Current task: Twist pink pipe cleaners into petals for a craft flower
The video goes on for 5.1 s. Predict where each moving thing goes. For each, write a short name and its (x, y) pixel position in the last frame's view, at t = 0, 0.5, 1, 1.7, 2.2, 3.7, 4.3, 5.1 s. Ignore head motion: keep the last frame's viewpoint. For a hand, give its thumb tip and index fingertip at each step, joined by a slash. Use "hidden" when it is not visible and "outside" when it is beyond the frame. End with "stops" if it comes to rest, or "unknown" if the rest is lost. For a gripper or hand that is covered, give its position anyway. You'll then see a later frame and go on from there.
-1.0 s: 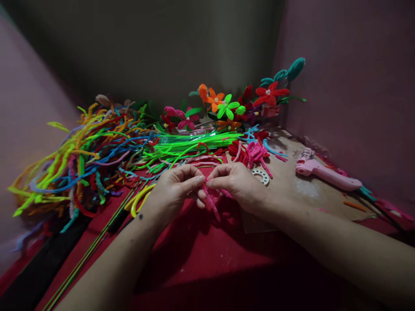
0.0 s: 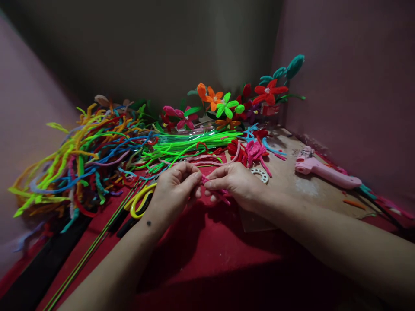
pink pipe cleaner petal: (204, 182) (204, 182) (203, 184) (213, 172) (215, 164) (211, 176) (210, 177) (212, 173)
left hand: (204, 173)/(201, 178) (205, 176)/(205, 181) (204, 174)/(200, 186) (205, 174)/(207, 164) (219, 191)/(223, 191) (209, 191)/(213, 188) (204, 184)/(207, 179) (213, 190)/(212, 198)
right hand: (205, 187)/(203, 192) (204, 185)/(207, 196) (204, 190)/(208, 199) (209, 173)/(212, 173) (212, 172)/(218, 172) (212, 183)/(218, 186) (212, 184)/(218, 187) (209, 172)/(219, 173)

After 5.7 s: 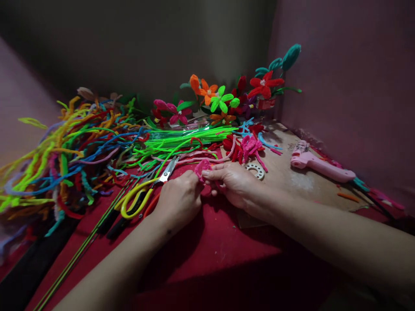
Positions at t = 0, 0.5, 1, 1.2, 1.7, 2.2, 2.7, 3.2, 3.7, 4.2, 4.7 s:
pink pipe cleaner petal: (203, 172) (204, 169) (203, 169) (203, 168) (204, 168) (201, 168) (207, 169) (201, 168) (202, 177) (198, 165) (197, 165)
left hand: (200, 185)/(204, 186) (202, 181)/(206, 178) (201, 183)/(203, 185) (199, 177)/(197, 168) (199, 178)/(200, 180) (211, 181)/(202, 164) (208, 194)/(205, 199) (206, 177)/(199, 184) (204, 188)/(195, 195) (195, 175)/(193, 178) (199, 176)/(196, 178)
right hand: (201, 173)/(207, 175) (201, 172)/(208, 174) (202, 173)/(205, 172) (202, 171)/(208, 172) (203, 177)/(211, 178) (200, 173)/(206, 173) (205, 169)/(214, 170) (204, 164)/(207, 169) (203, 168)/(212, 175) (200, 178)/(207, 182) (202, 171)/(208, 165)

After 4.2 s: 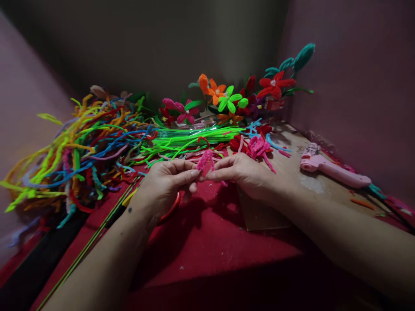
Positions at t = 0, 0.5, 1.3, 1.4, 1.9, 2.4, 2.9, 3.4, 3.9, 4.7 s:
pink pipe cleaner petal: (206, 164) (205, 164) (207, 161) (208, 161) (210, 164) (210, 165) (210, 164) (209, 163) (209, 164) (214, 164)
left hand: (203, 174)/(201, 177) (207, 175)/(203, 177) (211, 177)/(206, 177) (211, 178)/(207, 178) (214, 179)/(209, 179) (211, 179)/(206, 179) (212, 177)/(208, 179) (213, 177)/(207, 177) (215, 177)/(209, 177) (214, 173)/(215, 171)
right hand: (208, 177)/(215, 182) (210, 170)/(216, 164) (212, 164)/(217, 164) (212, 164)/(217, 164) (210, 176)/(211, 179) (210, 179)/(211, 180) (208, 178)/(211, 182) (210, 167)/(217, 166) (213, 167)/(219, 163) (212, 172)/(216, 171)

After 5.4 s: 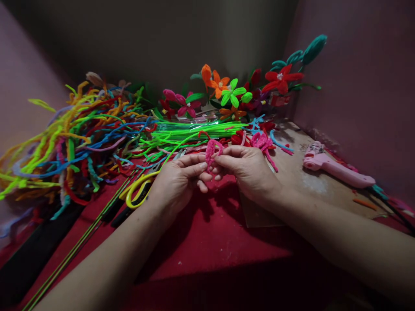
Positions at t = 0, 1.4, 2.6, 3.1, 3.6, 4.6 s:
pink pipe cleaner petal: (213, 154) (212, 175) (216, 166) (215, 164) (215, 166) (213, 172)
left hand: (209, 167)/(209, 161) (207, 177)/(212, 169) (214, 176)/(214, 179) (211, 177)/(209, 185) (211, 177)/(208, 183) (211, 173)/(208, 180)
right hand: (215, 159)/(215, 166) (209, 163)/(210, 168) (219, 153)/(223, 156) (218, 152)/(227, 160) (218, 153)/(226, 160) (211, 161)/(216, 165)

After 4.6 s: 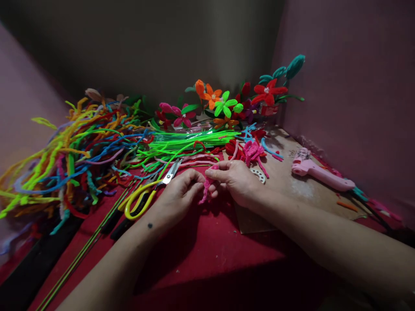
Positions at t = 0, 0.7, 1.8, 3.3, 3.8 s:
pink pipe cleaner petal: (207, 182) (209, 176) (210, 176) (200, 171) (201, 175)
left hand: (206, 183)/(203, 190) (211, 183)/(207, 185) (204, 184)/(208, 189) (203, 174)/(201, 178) (203, 172)/(202, 173)
right hand: (205, 172)/(210, 175) (206, 170)/(212, 172) (211, 181)/(213, 178) (205, 177)/(208, 184) (207, 181)/(208, 186)

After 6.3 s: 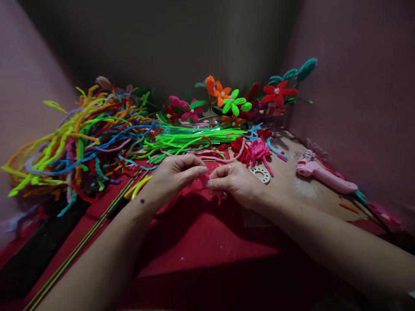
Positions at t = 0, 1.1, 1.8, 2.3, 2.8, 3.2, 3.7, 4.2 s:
pink pipe cleaner petal: (205, 179) (208, 173) (206, 174) (210, 172) (216, 161) (225, 156) (229, 155) (227, 153)
left hand: (208, 171)/(207, 177) (209, 164)/(210, 166) (210, 169)/(206, 173) (214, 171)/(211, 179) (214, 173)/(210, 178) (225, 175)/(220, 179) (232, 175)/(229, 188) (225, 177)/(227, 178)
right hand: (207, 187)/(213, 192) (207, 179)/(215, 185) (207, 183)/(213, 188) (210, 179)/(216, 187) (213, 166)/(223, 174) (220, 156)/(224, 160) (221, 154)/(227, 160) (220, 153)/(223, 157)

